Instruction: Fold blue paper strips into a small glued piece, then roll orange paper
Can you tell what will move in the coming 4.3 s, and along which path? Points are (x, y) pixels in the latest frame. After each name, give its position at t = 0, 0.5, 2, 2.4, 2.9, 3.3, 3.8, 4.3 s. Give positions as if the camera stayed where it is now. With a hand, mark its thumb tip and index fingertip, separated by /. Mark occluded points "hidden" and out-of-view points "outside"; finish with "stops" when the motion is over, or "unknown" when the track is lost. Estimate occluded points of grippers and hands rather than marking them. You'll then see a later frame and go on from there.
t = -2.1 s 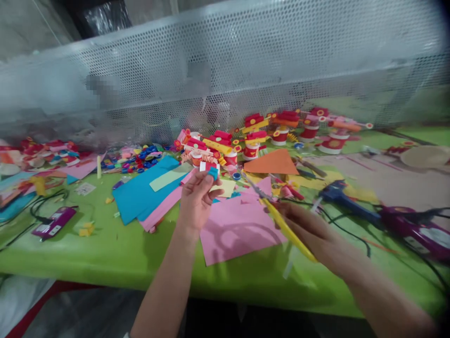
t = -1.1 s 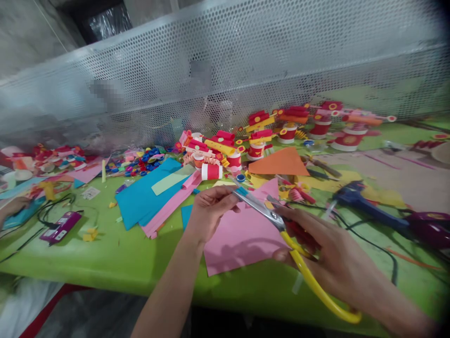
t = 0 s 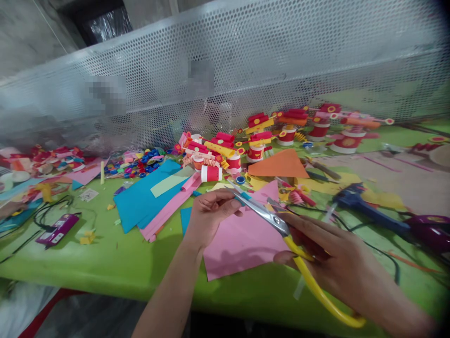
scissors with yellow and red handles: (283, 228) (284, 229) (287, 205) (292, 198) (292, 197) (295, 198) (294, 200) (292, 200)
small folded blue paper piece: (244, 197) (241, 201) (261, 215) (264, 217) (264, 217) (262, 215) (265, 218) (262, 215)
left hand: (242, 203)/(238, 198) (242, 203)/(237, 197) (265, 225)/(265, 212) (269, 236)/(264, 211) (270, 235)/(267, 212) (264, 227)/(264, 209) (263, 220)/(267, 205) (257, 211)/(262, 207)
right hand: (275, 248)/(277, 215) (277, 248)/(276, 215) (266, 226)/(270, 199) (267, 224)/(274, 208) (274, 216)/(282, 221) (269, 227)/(276, 212) (267, 226)/(275, 209) (268, 223)/(276, 208)

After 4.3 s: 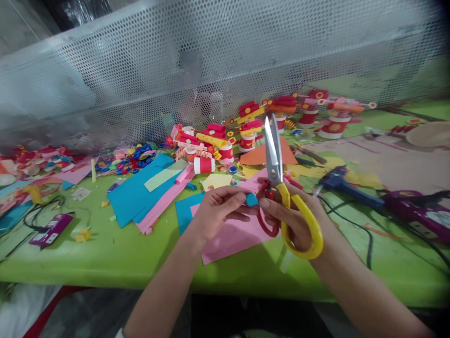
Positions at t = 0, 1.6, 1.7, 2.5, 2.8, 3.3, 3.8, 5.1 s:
scissors with yellow and red handles: (277, 182) hidden hidden (232, 229) (232, 227) stops
small folded blue paper piece: (251, 200) (239, 187) (237, 188) (239, 192) (233, 190) (238, 187) (241, 185) (242, 189)
left hand: (247, 195)/(251, 192) (239, 191)/(235, 184) (236, 191)/(233, 184) (238, 202)/(238, 183) (235, 194)/(232, 183) (236, 193)/(230, 188) (240, 189)/(238, 184) (248, 198)/(244, 180)

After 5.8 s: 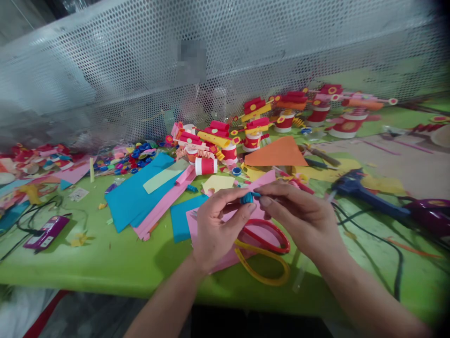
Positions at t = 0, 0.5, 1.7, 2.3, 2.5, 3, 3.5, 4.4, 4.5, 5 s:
small folded blue paper piece: (247, 198) (242, 200) (242, 193) (242, 193) (238, 193) (246, 200) stops
left hand: (254, 208)/(252, 191) (245, 203)/(247, 192) (239, 192)/(243, 190) (240, 192)/(243, 189) (237, 192)/(237, 188) (246, 208)/(241, 192) (231, 190)/(234, 188) (247, 203)/(252, 193) (247, 203)/(250, 193) (245, 202)/(247, 195)
right hand: (260, 200)/(257, 193) (255, 205)/(248, 203) (253, 207)/(242, 200) (254, 208)/(238, 203) (250, 207)/(239, 201) (250, 203)/(243, 191) (249, 201)/(248, 197) (253, 201)/(251, 195) (252, 201)/(251, 196) (250, 198)/(253, 190)

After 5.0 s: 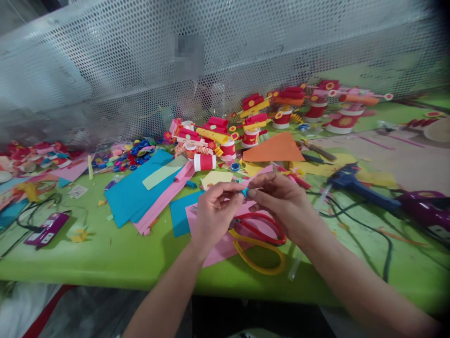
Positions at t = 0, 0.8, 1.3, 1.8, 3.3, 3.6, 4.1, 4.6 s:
left hand: (243, 195)/(245, 188) (244, 194)/(244, 187) (243, 193)/(244, 187) (243, 192)/(241, 183) (248, 193)/(245, 199) (242, 189)/(246, 197) (242, 194)/(243, 199) (245, 190)/(242, 182)
right hand: (248, 191)/(251, 184) (247, 197)/(246, 192) (251, 193)/(245, 197) (252, 195)/(242, 196) (242, 205)/(244, 202) (243, 200)/(247, 202) (240, 200)/(245, 206) (247, 191)/(248, 197)

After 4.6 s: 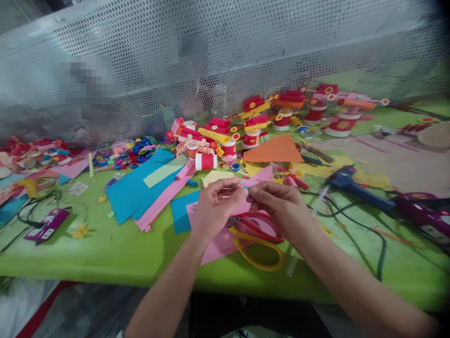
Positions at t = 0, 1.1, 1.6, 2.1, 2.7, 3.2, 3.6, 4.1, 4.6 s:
small folded blue paper piece: (247, 190) (258, 195) (251, 188) (248, 189) (179, 200) (171, 212) (167, 212) (178, 218) (192, 221)
left hand: (246, 188)/(244, 181) (258, 204)/(261, 189) (250, 195)/(253, 180) (251, 191)/(249, 182) (173, 204)/(178, 197) (166, 216)/(174, 203) (163, 215)/(171, 205) (175, 219)/(180, 209) (191, 223)/(192, 214)
right hand: (249, 189)/(250, 195) (259, 196)/(252, 195) (257, 195)/(254, 182) (250, 195)/(247, 185) (339, 254)/(346, 259) (316, 257)/(313, 254) (320, 269)/(309, 265) (350, 236)/(339, 229) (361, 197)/(365, 197)

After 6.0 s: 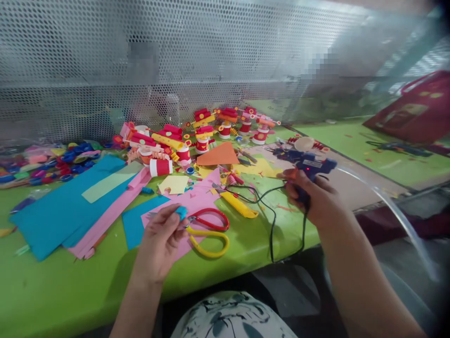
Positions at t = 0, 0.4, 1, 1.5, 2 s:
small folded blue paper piece: (181, 213) (213, 195) (202, 193) stops
dark blue hot glue gun: (307, 165) (276, 187) (249, 193) stops
left hand: (180, 215)/(176, 205) (211, 193)/(210, 188) (200, 191)/(199, 188) stops
right hand: (295, 171)/(280, 179) (269, 198)/(258, 199) (254, 200)/(243, 211) (247, 199)/(238, 211) (246, 201)/(239, 210)

